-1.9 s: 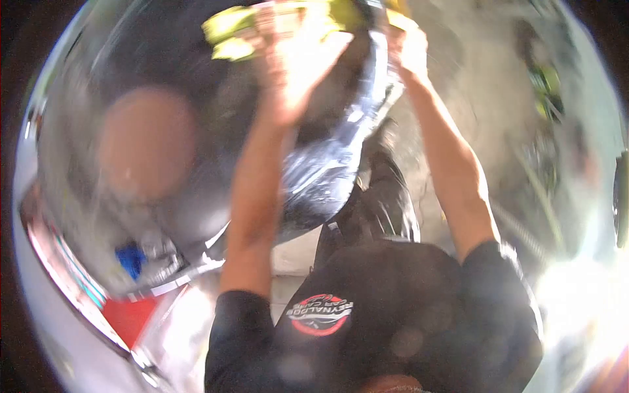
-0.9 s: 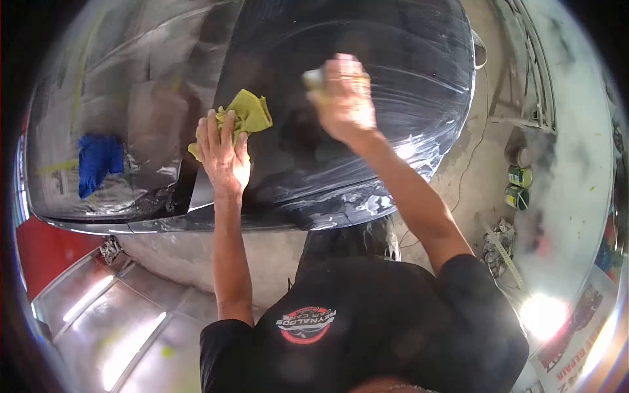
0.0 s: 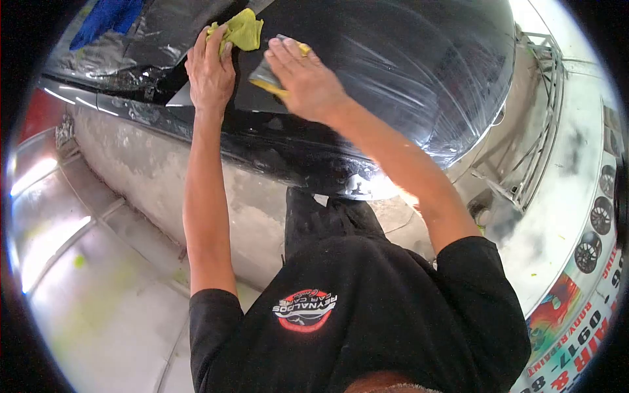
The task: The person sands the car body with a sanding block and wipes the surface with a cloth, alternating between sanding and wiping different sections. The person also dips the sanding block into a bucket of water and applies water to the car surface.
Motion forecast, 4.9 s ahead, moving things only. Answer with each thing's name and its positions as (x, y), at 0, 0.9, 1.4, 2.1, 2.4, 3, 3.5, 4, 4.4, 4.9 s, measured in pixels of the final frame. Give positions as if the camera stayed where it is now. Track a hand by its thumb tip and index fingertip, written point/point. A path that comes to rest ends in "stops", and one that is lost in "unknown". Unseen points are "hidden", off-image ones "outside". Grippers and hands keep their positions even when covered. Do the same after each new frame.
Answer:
yellow-green cloth: (238, 31) (229, 34) (218, 41) (252, 16) (289, 5) (298, 2) (298, 2) (292, 7) (296, 3) (300, 3)
yellow sanding block with gray sandpaper: (275, 71) outside outside (301, 28) outside outside outside (480, 0) outside (505, 59)
left hand: (229, 42)/(223, 25) (225, 41)/(217, 23) (230, 44)/(218, 27) (258, 23)/(256, 8) (285, 17)/outside (293, 7)/outside (295, 5)/outside (288, 9)/outside (295, 5)/outside (297, 6)/outside
right hand: (283, 90)/(278, 57) outside outside (303, 35)/(290, 2) outside outside outside outside outside (497, 54)/(503, 51)

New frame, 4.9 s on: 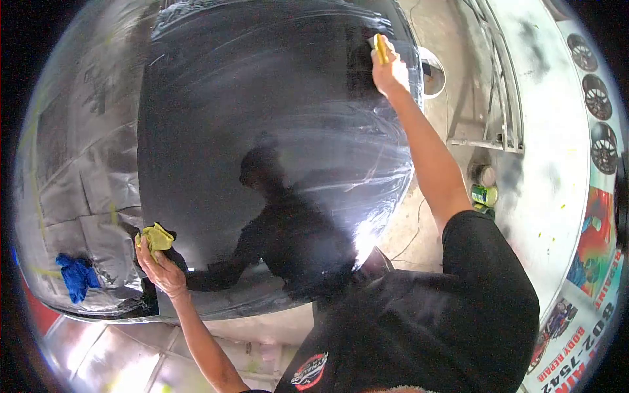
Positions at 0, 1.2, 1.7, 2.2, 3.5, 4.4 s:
yellow-green cloth: (156, 238) (155, 238) (156, 238) (155, 237) (311, 28) (309, 32)
yellow sanding block with gray sandpaper: (379, 48) (398, 47) (391, 39) (388, 42) (435, 66) (421, 55)
left hand: (156, 250)/(142, 236) (156, 249)/(141, 237) (156, 249)/(140, 236) (158, 247)/(140, 236) (335, 34)/(309, 16) (336, 35)/(308, 16)
right hand: (365, 53)/(371, 40) (394, 59)/(397, 47) (383, 52)/(390, 39) (376, 55)/(381, 40) (428, 67)/(430, 64) (415, 49)/(423, 52)

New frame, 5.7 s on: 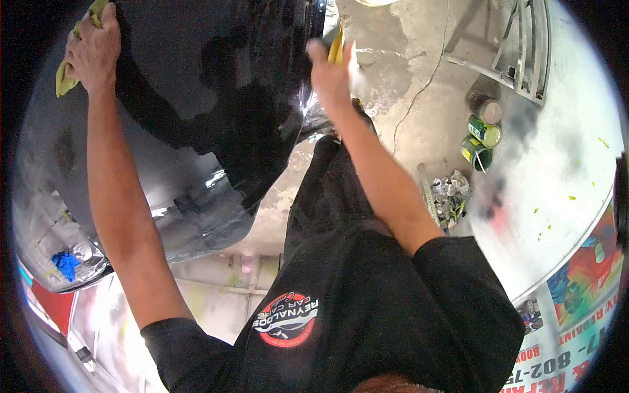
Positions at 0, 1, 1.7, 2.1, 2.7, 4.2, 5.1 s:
yellow-green cloth: (79, 47) hidden hidden hidden hidden hidden (71, 65)
yellow sanding block with gray sandpaper: (333, 45) outside hidden hidden hidden hidden hidden
right hand: (312, 46)/(348, 46) outside unknown

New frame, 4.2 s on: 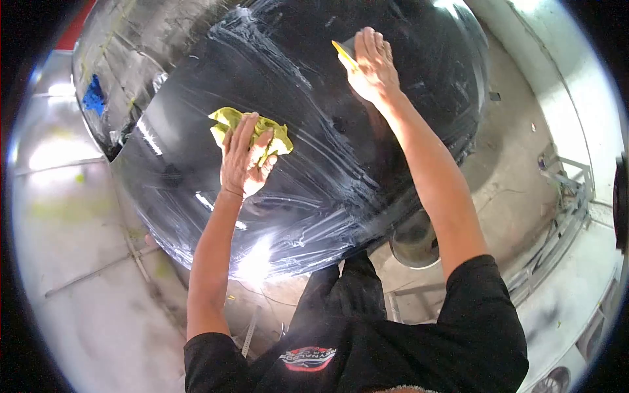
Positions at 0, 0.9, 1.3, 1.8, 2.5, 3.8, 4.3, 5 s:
yellow-green cloth: (252, 135) (238, 133) (171, 126) (172, 122) (170, 123) (144, 196) (143, 204) (143, 205)
yellow sanding block with gray sandpaper: (349, 54) (252, 54) (316, 132) (254, 8) (242, 15) (232, 48) (134, 153) (130, 162)
left hand: (277, 154)/(272, 128) (262, 147)/(254, 127) (185, 124)/(174, 112) (183, 125)/(174, 111) (184, 125)/(173, 112) (154, 190)/(144, 186) (152, 201)/(141, 196) (152, 201)/(141, 197)
right hand: (349, 59)/(362, 37) (255, 62)/(250, 41) (311, 143)/(304, 111) (253, 9)/(253, 8) (232, 25)/(234, 23) (231, 56)/(214, 49) (138, 152)/(132, 151) (134, 161)/(126, 159)

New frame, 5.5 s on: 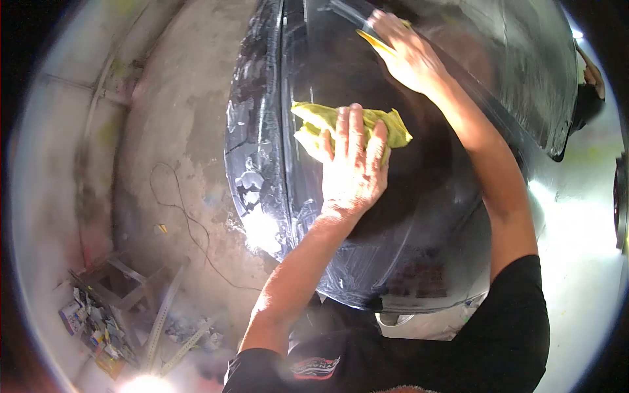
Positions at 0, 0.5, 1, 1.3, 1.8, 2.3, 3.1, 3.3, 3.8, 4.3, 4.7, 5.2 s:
yellow-green cloth: (351, 129) (350, 128) (349, 127) (348, 126) (347, 126) (348, 127) (346, 126) (342, 127) (317, 255) (295, 299) (279, 300) (290, 313)
yellow sanding block with gray sandpaper: (378, 39) outside outside outside (297, 1) (296, 1) (292, 31) (291, 40) (301, 186) (312, 196) (299, 215) (311, 259)
left hand: (382, 151)/(382, 122) (382, 156)/(381, 120) (382, 156)/(380, 121) (382, 156)/(379, 121) (382, 156)/(377, 121) (382, 156)/(378, 123) (381, 155)/(378, 123) (377, 157)/(376, 127) (331, 272)/(334, 261) (296, 306)/(289, 294) (277, 306)/(271, 295) (287, 319)/(281, 310)
right hand: (375, 42)/(365, 23) outside outside outside (292, 5)/(276, 1) (295, 3)/outside (297, 11)/(281, 7) (295, 45)/(278, 39) (302, 197)/(291, 176) (316, 204)/(303, 193) (302, 220)/(291, 206) (314, 258)/(301, 247)

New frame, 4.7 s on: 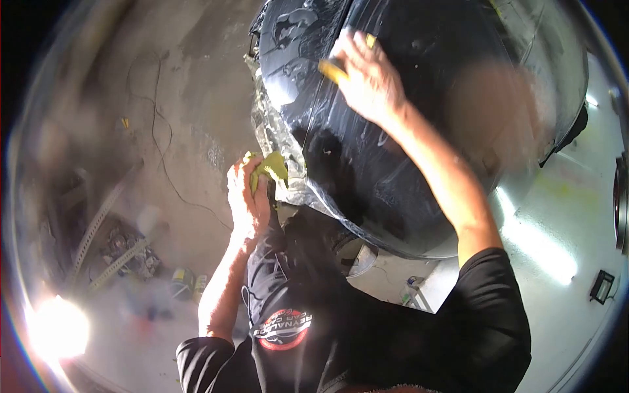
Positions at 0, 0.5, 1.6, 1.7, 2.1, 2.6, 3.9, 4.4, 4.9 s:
yellow-green cloth: (268, 169) (270, 199) (261, 217) (262, 218) (270, 216) (288, 217) (439, 272) (422, 288) (368, 273)
yellow sanding block with gray sandpaper: (339, 65) (331, 119) (315, 188) (326, 205) (357, 220) (342, 221) (389, 303) (355, 289) hidden
left hand: (262, 177)/(260, 159) (264, 207)/(261, 192) (258, 226)/(251, 216) (259, 227)/(252, 217) (264, 225)/(258, 214) (283, 227)/(274, 211) (429, 286)/(440, 281) (414, 291)/(420, 289) (368, 272)/(370, 268)
right hand: (339, 72)/(336, 51) (335, 118)/(326, 100) (322, 196)/(313, 184) (326, 205)/(320, 190) (360, 218)/(352, 204) (350, 217)/(346, 199) (395, 307)/(393, 305) (355, 289)/(353, 287) (351, 270)/(354, 265)

